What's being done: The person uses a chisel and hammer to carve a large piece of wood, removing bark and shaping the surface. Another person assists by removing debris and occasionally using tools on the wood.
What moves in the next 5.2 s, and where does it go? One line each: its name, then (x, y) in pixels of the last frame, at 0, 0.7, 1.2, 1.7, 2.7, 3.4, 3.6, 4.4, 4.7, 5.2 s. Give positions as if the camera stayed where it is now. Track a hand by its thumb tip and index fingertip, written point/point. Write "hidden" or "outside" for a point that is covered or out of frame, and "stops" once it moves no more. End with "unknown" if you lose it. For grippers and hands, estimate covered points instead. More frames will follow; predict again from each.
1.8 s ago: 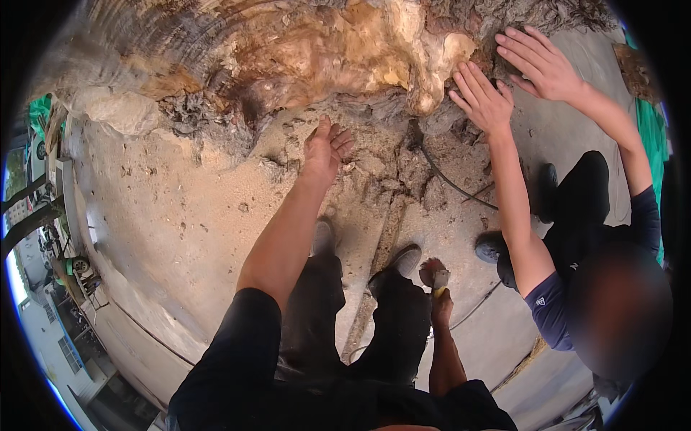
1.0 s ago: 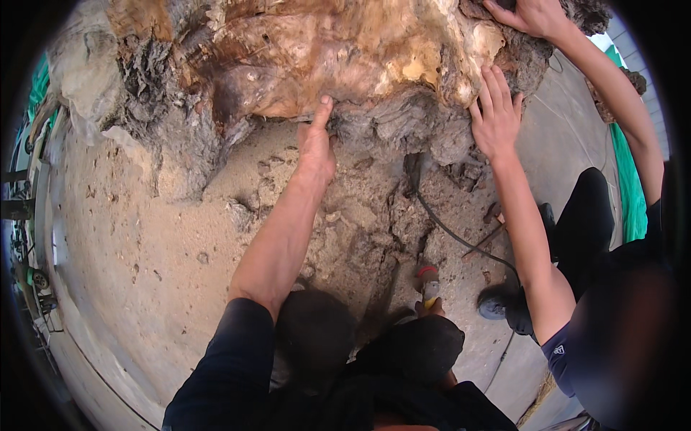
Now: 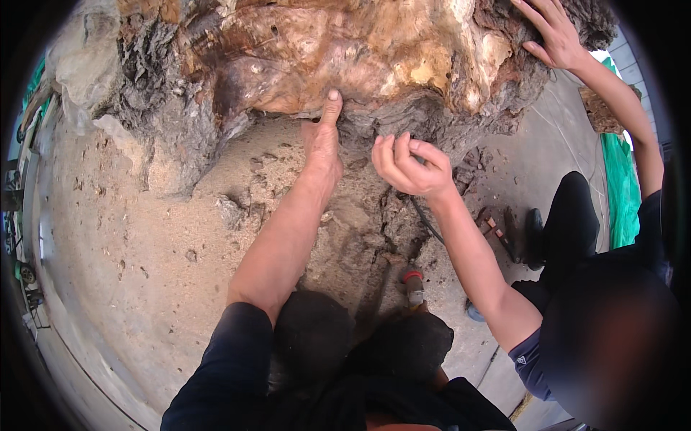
yellow angle grinder with red wire brush: (416, 295) (413, 291) (410, 284) hidden hidden (414, 281) stops
loose piece of gray bark: hidden hidden hidden hidden hidden (340, 134) (331, 142) (335, 213) (337, 236) (337, 236)
left hand: (338, 91)/(323, 108) (303, 114)/(302, 115) (315, 104)/(298, 101) (327, 97)/(316, 112) (345, 92)/(318, 113) (326, 133)/(334, 132) (323, 149)/(327, 147) (340, 113)/(327, 119) (334, 114)/(330, 120) (334, 113)/(327, 122)
right hand: (399, 144)/(395, 131) (380, 125)/(368, 106) (344, 141)/(357, 120) (368, 266)/(363, 257) (367, 88)/(368, 133) (350, 138)/(361, 139) (347, 153)/(353, 141) (358, 125)/(360, 150) (347, 128)/(360, 144) (347, 131)/(352, 139)

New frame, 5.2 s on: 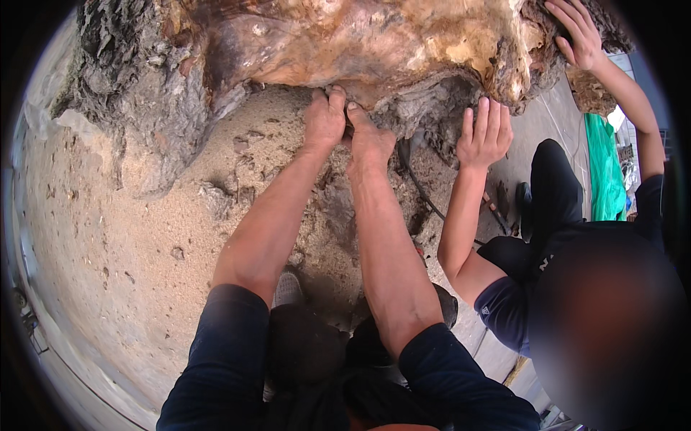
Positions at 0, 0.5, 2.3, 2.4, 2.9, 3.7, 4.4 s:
left hand: (338, 84)/(326, 94) (330, 111)/(319, 114) (342, 88)/(321, 93) (341, 89)/(321, 95) (333, 97)/(317, 93) (379, 106)/(392, 89) (378, 102)/(385, 80)
right hand: (352, 104)/(356, 113) (352, 108)/(354, 116) (350, 100)/(365, 128) (348, 101)/(365, 128) (352, 114)/(363, 130) (400, 78)/(423, 100) (391, 111)/(404, 110)

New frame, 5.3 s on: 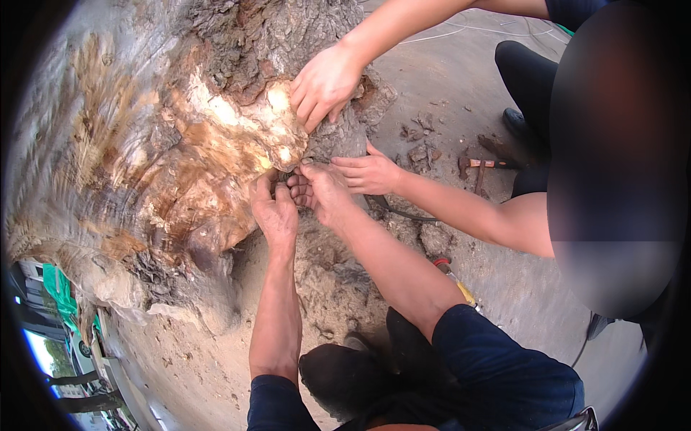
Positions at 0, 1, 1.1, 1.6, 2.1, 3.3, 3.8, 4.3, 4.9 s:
left hand: (278, 186)/(276, 172) (254, 180)/(248, 168) (260, 186)/(255, 172) (281, 216)/(277, 202) (260, 228)/(255, 212) (255, 248)/(251, 233) (253, 227)/(247, 209) (281, 244)/(277, 227) (287, 256)/(285, 238)
right hand: (303, 162)/(297, 169) (310, 172)/(309, 178) (313, 169)/(311, 173) (300, 50)/(311, 23) (238, 106)/(262, 84) (278, 91)/(272, 68) (278, 80)/(255, 61) (277, 88)/(257, 70) (274, 86)/(256, 69)

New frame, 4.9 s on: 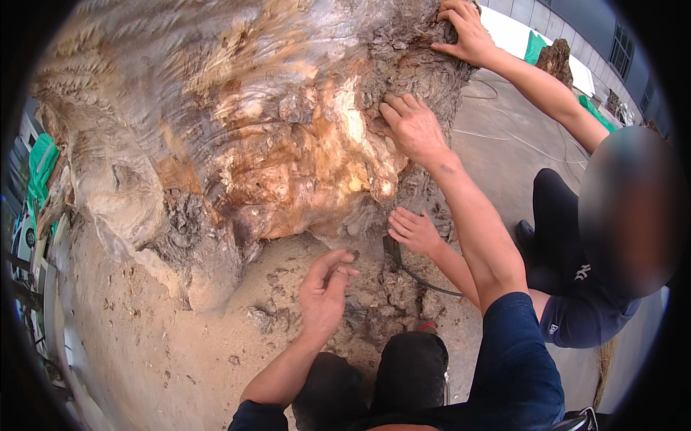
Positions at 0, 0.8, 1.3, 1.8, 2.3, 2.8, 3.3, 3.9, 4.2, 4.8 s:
left hand: (341, 269)/(346, 253) (321, 121)/(279, 91) (313, 111)/(282, 88) (282, 102)/(265, 88) (293, 99)/(268, 110) (265, 92)/(263, 110) (293, 120)/(274, 113) (313, 240)/(311, 235) (221, 226)/(189, 230) (207, 200)/(158, 200)
right hand: (388, 127)/(385, 106) (355, 163)/(357, 127) (357, 163)/(358, 128) (358, 161)/(358, 129) (356, 159)/(356, 129) (355, 159)/(356, 128) (357, 159)/(359, 128) (360, 154)/(361, 123) stops

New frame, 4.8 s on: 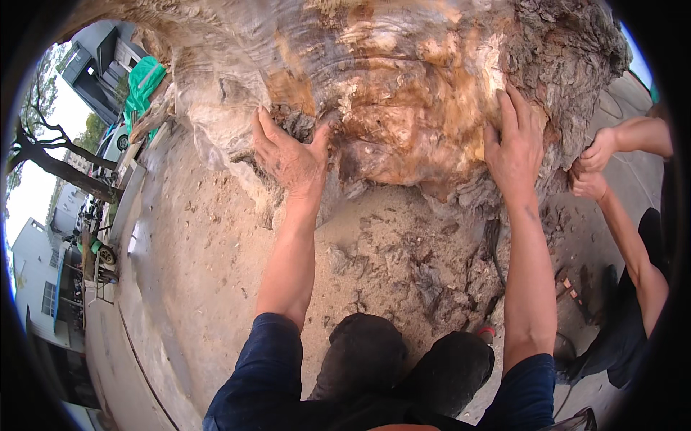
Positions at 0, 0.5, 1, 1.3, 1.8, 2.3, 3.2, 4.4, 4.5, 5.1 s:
left hand: (320, 126)/(264, 115) (315, 116)/(266, 101) (314, 118)/(262, 105) (314, 107)/(267, 108) (299, 121)/(275, 106) (276, 126)/(275, 109) (273, 122)/(277, 108) (291, 109)/(291, 102) (294, 110)/(295, 102) (266, 109)/(266, 99)
right hand: (498, 125)/(504, 92) (499, 124)/(504, 92) (500, 124)/(504, 92) (499, 126)/(504, 93) (499, 126)/(505, 94) (372, 133)/(363, 101) (310, 120)/(293, 100) (265, 121)/(274, 101) (263, 121)/(270, 102) (266, 119)/(267, 105)

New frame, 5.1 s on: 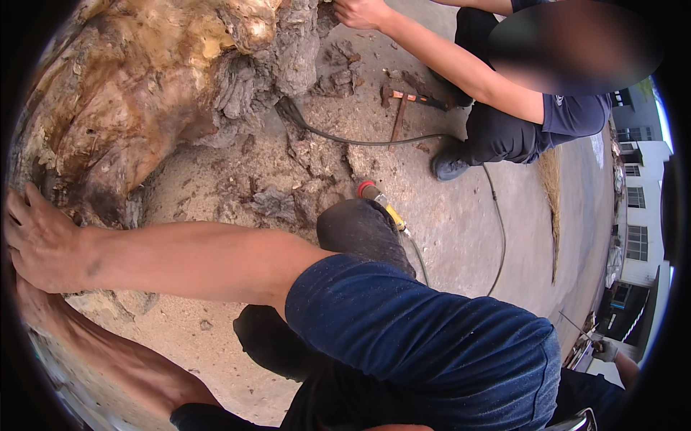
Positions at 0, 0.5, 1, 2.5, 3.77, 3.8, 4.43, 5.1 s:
long rusty chisel: (397, 121) (397, 121) (397, 121) (190, 61) hidden hidden hidden hidden

